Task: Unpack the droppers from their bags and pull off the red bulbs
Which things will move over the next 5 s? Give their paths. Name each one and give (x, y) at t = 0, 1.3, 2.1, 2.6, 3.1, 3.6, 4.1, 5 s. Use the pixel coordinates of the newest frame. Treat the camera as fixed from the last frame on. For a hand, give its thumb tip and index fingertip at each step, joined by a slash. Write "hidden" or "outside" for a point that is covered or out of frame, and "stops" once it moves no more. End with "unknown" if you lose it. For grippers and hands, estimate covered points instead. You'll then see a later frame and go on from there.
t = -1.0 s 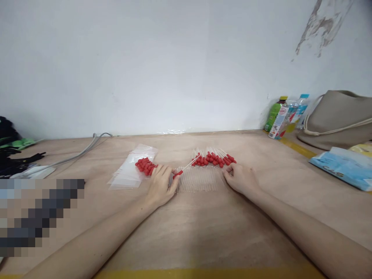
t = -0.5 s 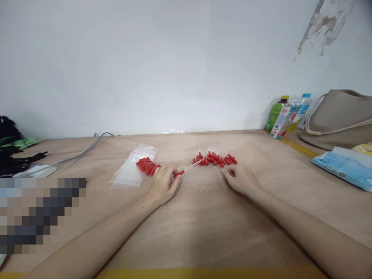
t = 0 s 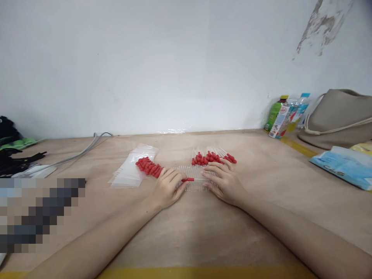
red dropper bulb: (188, 180) (186, 182) (140, 152) (139, 158) stops
clear dropper tube: (201, 180) (215, 165) (214, 174) (215, 176) hidden hidden hidden hidden
red dropper bulb: hidden hidden hidden hidden hidden (198, 159) (190, 176) (193, 185)
clear dropper tube: hidden hidden hidden hidden hidden hidden (202, 170) (199, 186)
left hand: (186, 181)/(186, 181) (185, 184)/(187, 182) (142, 155)/(138, 155) (136, 151)/(136, 155) (193, 157)/(189, 158) (200, 150)/(197, 154) (186, 178)/(184, 177) (196, 188)/(196, 185)
right hand: (205, 183)/(202, 176) (221, 170)/(217, 167) (216, 176)/(214, 173) (217, 172)/(216, 172) (219, 168)/(218, 168) (222, 163)/(224, 174) (210, 177)/(209, 159) (202, 189)/(195, 184)

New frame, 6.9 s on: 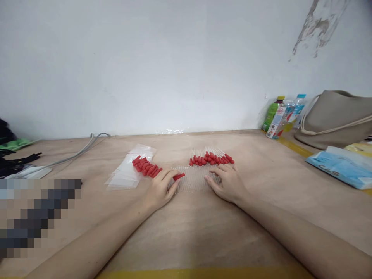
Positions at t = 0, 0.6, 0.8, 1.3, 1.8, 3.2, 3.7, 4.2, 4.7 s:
red dropper bulb: (179, 176) (225, 160) (231, 167) (230, 167) (229, 166) (229, 166) (229, 166) hidden hidden
red dropper bulb: hidden hidden hidden hidden (187, 164) (190, 190) (188, 194) (170, 171) (156, 166)
clear dropper tube: hidden hidden hidden hidden (196, 156) (196, 190) (196, 193) (212, 167) (210, 172)
left hand: (177, 180)/(181, 175) (211, 169)/(207, 165) (207, 155)/(203, 155) (208, 151)/(204, 155) (189, 164)/(188, 166) (190, 190)/(193, 191) (188, 193)/(190, 195) (168, 174)/(172, 170) unknown
right hand: (208, 176)/(210, 173) (224, 161)/(224, 161) (231, 162)/(231, 163) (229, 161)/(231, 163) (234, 156)/(234, 159) (200, 192)/(198, 193) (204, 196)/(197, 194) (217, 173)/(212, 167) (214, 173)/(208, 170)

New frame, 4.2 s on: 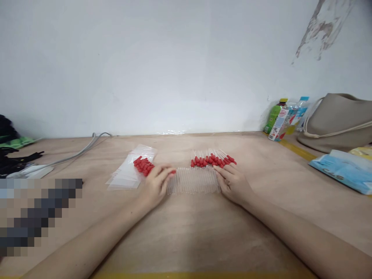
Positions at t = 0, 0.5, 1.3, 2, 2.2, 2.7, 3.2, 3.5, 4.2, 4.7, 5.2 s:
red dropper bulb: (172, 172) (158, 167) (139, 160) hidden hidden hidden hidden hidden hidden hidden hidden
red dropper bulb: hidden hidden (217, 159) (213, 152) (207, 172) (201, 183) (197, 190) (199, 192) (236, 164) (231, 168) (230, 170)
clear dropper tube: hidden hidden hidden (205, 144) (195, 169) (191, 184) (193, 191) (193, 193) (171, 167) (172, 174) (171, 181)
right hand: (219, 174)/(213, 169) (215, 175)/(210, 172) (217, 160)/(217, 160) (216, 154)/(215, 157) (212, 174)/(207, 171) (206, 185)/(201, 182) (199, 192)/(195, 190) (201, 193)/(197, 190) (233, 169)/(230, 164) (232, 170)/(231, 169) (235, 159)/(236, 160)

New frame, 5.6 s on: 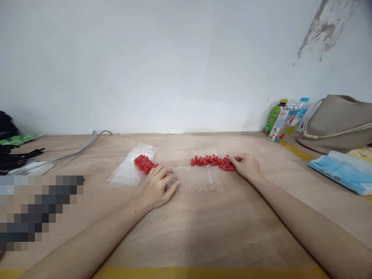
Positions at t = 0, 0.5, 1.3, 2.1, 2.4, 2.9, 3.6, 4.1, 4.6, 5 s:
red dropper bulb: (231, 158) (228, 162) (197, 189) (200, 193) (227, 163) (237, 157) (232, 164) (229, 168) stops
clear dropper tube: (224, 153) (217, 156) (193, 189) (193, 193) (179, 174) (174, 167) (177, 176) hidden hidden hidden
clear dropper tube: hidden hidden hidden hidden hidden hidden hidden hidden (225, 150) (218, 147)
left hand: (176, 182)/(177, 178) (176, 179)/(182, 168) (191, 187)/(195, 187) (187, 193)/(191, 193) (170, 178)/(176, 173) (169, 173)/(173, 173) (182, 188)/(182, 178) (176, 195)/(183, 175) (175, 194)/(182, 175) (172, 192)/(178, 169)
right hand: (230, 157)/(232, 160) (226, 161)/(223, 160) (196, 189)/(192, 185) (206, 195)/(197, 190) (226, 170)/(223, 164) (237, 160)/(236, 158) (230, 167)/(228, 165) (233, 158)/(233, 159) (236, 157)/(235, 159) (232, 159)/(230, 158)

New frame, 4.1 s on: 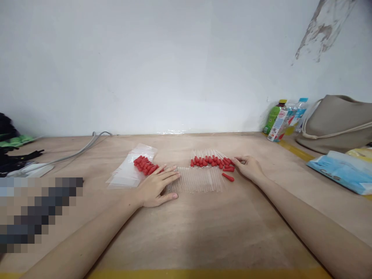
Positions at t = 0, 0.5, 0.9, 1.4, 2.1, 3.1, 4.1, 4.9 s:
red dropper bulb: (234, 160) (233, 157) (228, 156) (197, 184) (196, 191) (226, 162) (230, 168) (230, 168)
clear dropper tube: hidden (225, 150) (217, 148) (188, 184) (192, 191) (182, 174) (176, 180) hidden
left hand: (175, 196)/(183, 176) (175, 195)/(182, 176) (171, 193)/(178, 170) (186, 186)/(190, 180) (188, 195)/(194, 192) (175, 179)/(179, 176) (182, 187)/(182, 178) (182, 191)/(182, 176)
right hand: (233, 159)/(233, 160) (236, 157)/(235, 159) (232, 159)/(230, 158) (203, 185)/(200, 185) (197, 194)/(194, 190) (225, 169)/(221, 165) (233, 159)/(233, 161) (233, 155)/(234, 159)

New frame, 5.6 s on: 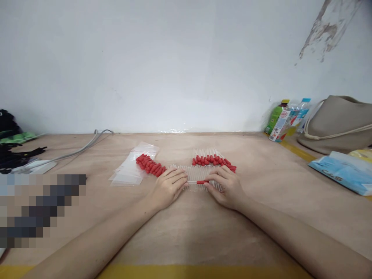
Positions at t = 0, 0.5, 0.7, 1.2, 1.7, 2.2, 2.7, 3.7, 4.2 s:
red dropper bulb: (202, 182) (200, 187) (201, 189) (203, 192) (236, 158) (236, 162) (234, 167) stops
clear dropper tube: (191, 182) (195, 187) (195, 189) (196, 191) (177, 162) (179, 171) hidden hidden hidden
clear dropper with red bulb: hidden hidden hidden hidden hidden hidden hidden (228, 156) (199, 183)
left hand: (188, 184)/(190, 181) (193, 189)/(195, 186) (192, 190)/(195, 188) (190, 192)/(193, 191) (169, 172)/(176, 163) (177, 177)/(183, 174) (185, 186)/(186, 177) (177, 174)/(180, 159) (189, 184)/(193, 181)
right hand: (205, 185)/(204, 180) (201, 189)/(198, 185) (201, 190)/(198, 187) (207, 191)/(202, 190) (233, 162)/(231, 158) (239, 163)/(239, 161) (238, 166)/(237, 168) (231, 160)/(229, 158) (202, 186)/(200, 181)

